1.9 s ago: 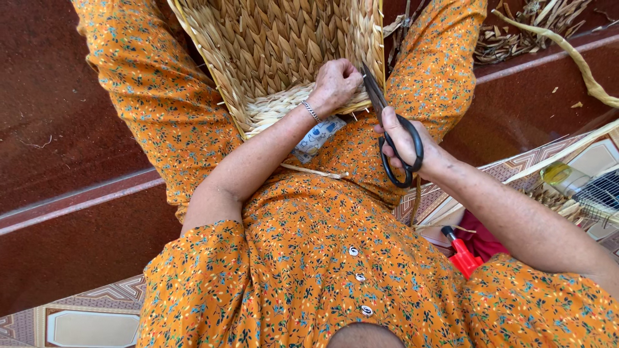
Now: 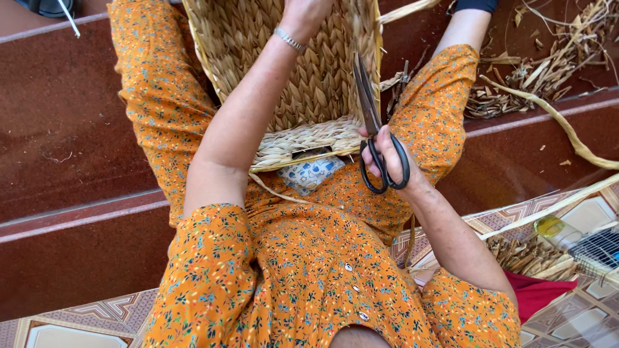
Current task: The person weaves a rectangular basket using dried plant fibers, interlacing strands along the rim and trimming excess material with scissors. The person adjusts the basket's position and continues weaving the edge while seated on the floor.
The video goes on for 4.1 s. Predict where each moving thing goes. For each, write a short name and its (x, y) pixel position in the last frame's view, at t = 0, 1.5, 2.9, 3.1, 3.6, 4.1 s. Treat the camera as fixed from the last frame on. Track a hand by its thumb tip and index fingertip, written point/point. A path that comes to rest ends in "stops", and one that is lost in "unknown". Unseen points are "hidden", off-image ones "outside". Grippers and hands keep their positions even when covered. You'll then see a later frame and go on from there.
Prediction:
black-handled scissors: (374, 130) (353, 92) (379, 121) (377, 133) (373, 137) (367, 129)
left hand: (338, 9)/(335, 5) (340, 22)/(341, 24) (336, 49)/(334, 44) (337, 78)/(337, 73) (351, 40)/(349, 44) (328, 44)/(327, 44)
right hand: (387, 128)/(361, 133) (350, 76)/(341, 95) (381, 122)/(375, 134) (377, 140)/(371, 145) (372, 141)/(369, 152) (370, 133)/(364, 143)

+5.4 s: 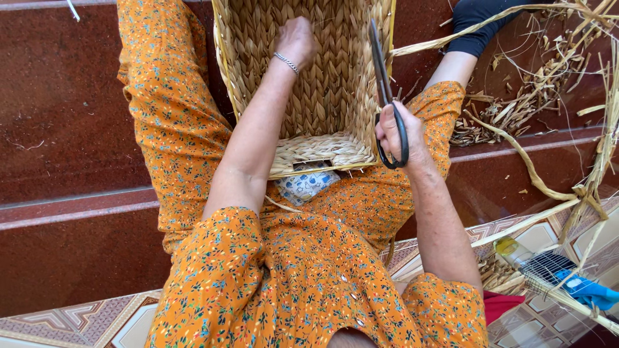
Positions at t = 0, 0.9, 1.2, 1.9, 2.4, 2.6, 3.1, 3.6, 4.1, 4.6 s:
woven rectangular basket: (308, 79) (306, 80) (306, 80) (307, 78) (306, 79) (309, 80) (310, 78) (313, 79) (312, 73) (310, 66)
black-handled scissors: (386, 102) (382, 66) (380, 70) (373, 93) (371, 85) (372, 88) (372, 68) (371, 81) (416, 61) (462, 1)
left hand: (304, 43)/(309, 40) (367, 9)/(362, 10) (365, 13)/(362, 15) (361, 16)/(360, 17) (357, 14)/(355, 17) (345, 6)/(344, 9) outside (334, 7)/(334, 8) unknown
right hand: (385, 108)/(380, 123) (380, 48)/(370, 74) (373, 62)/(376, 88) (373, 80)/(362, 98) (365, 70)/(361, 87) (365, 81)/(362, 101) (370, 55)/(358, 73) (362, 76)/(363, 96) (420, 57)/(399, 61) outside/(444, 10)

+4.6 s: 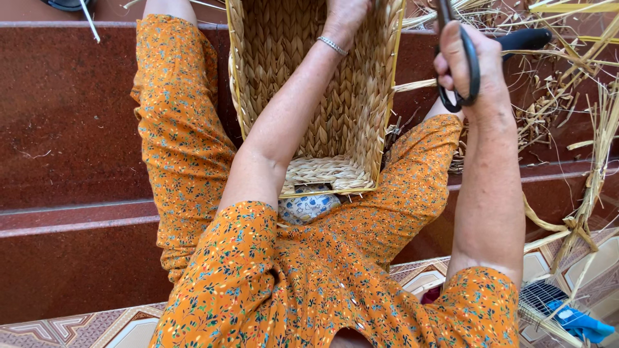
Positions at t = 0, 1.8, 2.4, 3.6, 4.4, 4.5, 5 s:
woven rectangular basket: (314, 92) hidden (296, 101) hidden (308, 125) (306, 128) (318, 130)
black-handled scissors: (451, 39) (426, 158) (470, 185) (475, 218) (392, 198) (390, 192) (386, 179)
right hand: (450, 30)/(435, 46) (425, 166)/(424, 147) (485, 192)/(453, 182) (471, 214)/(465, 208) (391, 224)/(396, 183) (391, 218)/(395, 179) (384, 204)/(388, 166)

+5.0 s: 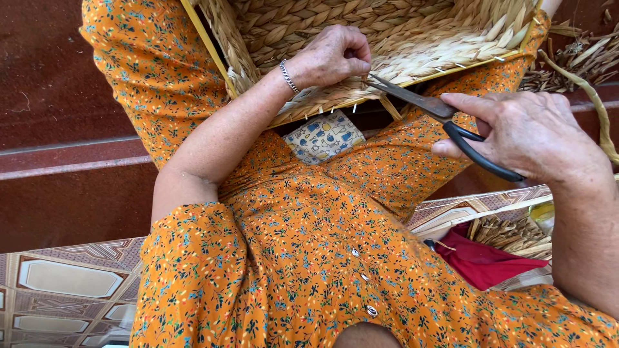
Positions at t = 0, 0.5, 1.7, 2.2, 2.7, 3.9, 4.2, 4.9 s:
woven rectangular basket: (353, 43) (350, 45) (331, 42) (345, 44) (344, 45) (351, 47) (340, 49) (333, 49)
black-handled scissors: (445, 116) (417, 108) (504, 103) (440, 79) (409, 77) (406, 79) (444, 74) (490, 76)
left hand: (364, 68)/(361, 65) (366, 53)/(363, 52) (377, 50)/(381, 46) (372, 45)/(371, 43) (373, 46)/(373, 43) (371, 36)/(373, 35) (372, 34)/(374, 32) (418, 53)/(423, 56)
right hand: (438, 151)/(450, 95) (413, 136)/(421, 93) (483, 140)/(520, 82) (425, 115)/(447, 65) (391, 106)/(416, 69) (391, 106)/(417, 76) (434, 111)/(457, 54) (470, 113)/(505, 57)

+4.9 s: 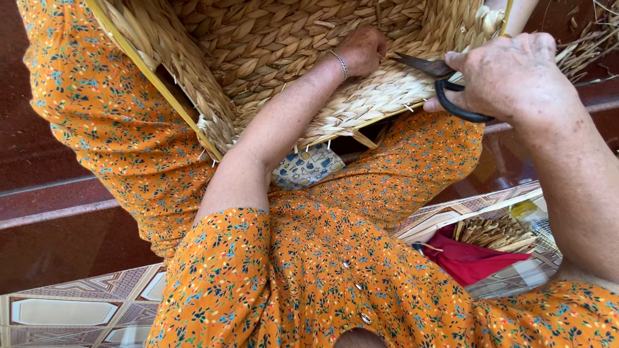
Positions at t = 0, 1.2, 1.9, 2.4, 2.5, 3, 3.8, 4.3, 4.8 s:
woven rectangular basket: (295, 58) (275, 45) (281, 37) (278, 30) (278, 30) (279, 23) (295, 39) (295, 39) (291, 19)
black-handled scissors: (440, 75) (493, 141) (504, 107) (494, 72) (491, 71) (507, 81) (496, 110) (410, 67) (404, 58)
left hand: (376, 57)/(381, 59) (381, 55)/(382, 50) (434, 21)/(433, 24) (439, 18)/(438, 21) (439, 17)/(437, 21) (412, 2)/(407, 5) (326, 44)/(309, 32) (349, 10)/(351, 27) outside/(340, 16)
right hand: (426, 110)/(452, 57) (487, 160)/(495, 128) (508, 96)/(488, 128) (496, 42)/(475, 85) (488, 45)/(472, 84) (498, 96)/(485, 95) (466, 144)/(496, 108) (395, 94)/(432, 61) (385, 88)/(427, 55)

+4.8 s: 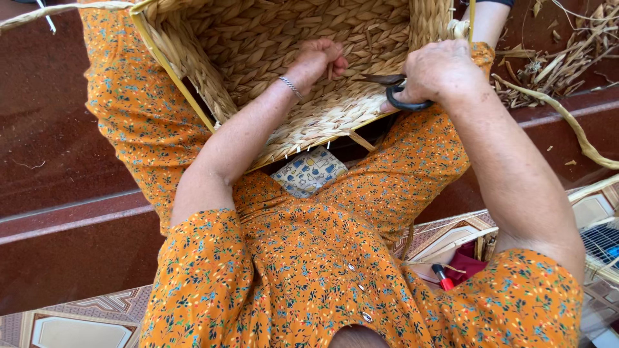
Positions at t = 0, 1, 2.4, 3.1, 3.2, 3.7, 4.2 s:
woven rectangular basket: (300, 63) (303, 67) (330, 77) (356, 12) (359, 7) (412, 65) (384, 47)
black-handled scissors: (397, 85) (381, 72) (500, 128) (461, 201) (454, 203) (431, 198) (431, 198)
left hand: (341, 44)/(342, 57) (323, 39)/(325, 51) (295, 70)/(288, 41) (322, 98)/(318, 89) (320, 88)/(314, 84) (331, 38)/(324, 43) (333, 33)/(326, 34)
right hand: (384, 112)/(420, 82) (370, 97)/(396, 61) (476, 141)/(500, 122) (443, 206)/(470, 205) (444, 208)/(462, 207) (448, 201)/(456, 197) (421, 82)/(424, 69)

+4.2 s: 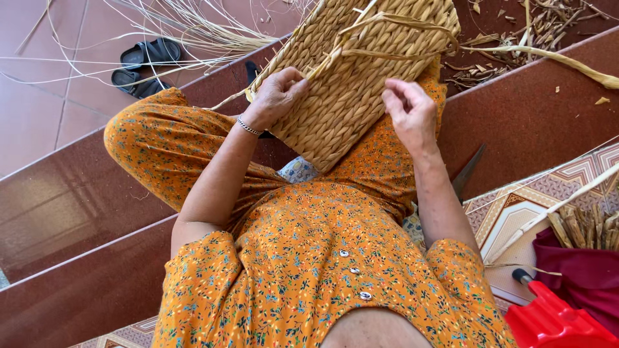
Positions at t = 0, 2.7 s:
long dried fiber strand: (397, 39) (269, 25)
left hand: (308, 82)/(307, 84) outside
right hand: (387, 92)/(388, 82) (368, 54)/(382, 46)

